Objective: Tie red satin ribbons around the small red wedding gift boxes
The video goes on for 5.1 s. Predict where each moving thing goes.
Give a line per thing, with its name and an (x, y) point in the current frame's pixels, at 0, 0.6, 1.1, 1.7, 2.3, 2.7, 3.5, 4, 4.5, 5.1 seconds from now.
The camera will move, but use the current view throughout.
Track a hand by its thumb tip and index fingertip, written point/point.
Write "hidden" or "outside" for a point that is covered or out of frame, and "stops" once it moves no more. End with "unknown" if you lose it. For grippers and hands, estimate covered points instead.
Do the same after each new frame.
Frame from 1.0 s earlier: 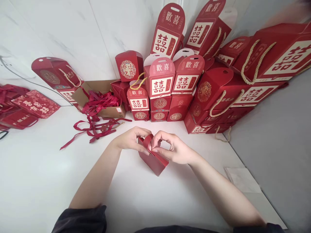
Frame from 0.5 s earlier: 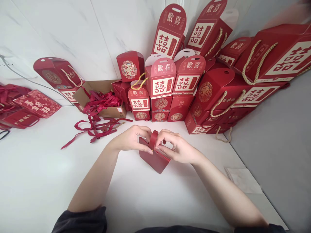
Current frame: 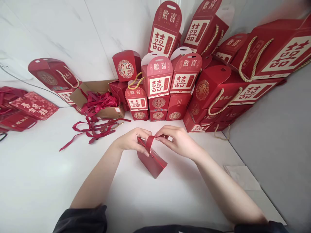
small red gift box with window: (153, 160) (153, 159) (148, 165) (151, 171) (157, 144) (158, 144) (157, 141) stops
red satin ribbon: (150, 142) (150, 142) (150, 147) (156, 154) (157, 127) (158, 126) (157, 124) (158, 123) (157, 125) (157, 126)
left hand: (150, 160)/(150, 153) (150, 155)/(147, 146) (150, 159)/(148, 149) (155, 163)/(156, 145) (156, 134)/(160, 130) (156, 132)/(158, 133) (155, 130)/(158, 131) (156, 131)/(155, 136) (155, 132)/(153, 137) (159, 134)/(159, 131)
right hand: (158, 140)/(157, 139) (157, 144)/(153, 150) (155, 148)/(156, 157) (161, 159)/(158, 163) (161, 132)/(160, 134) (161, 132)/(161, 134) (160, 128)/(160, 129) (161, 126)/(161, 130) (162, 132)/(163, 129) (162, 130)/(163, 127)

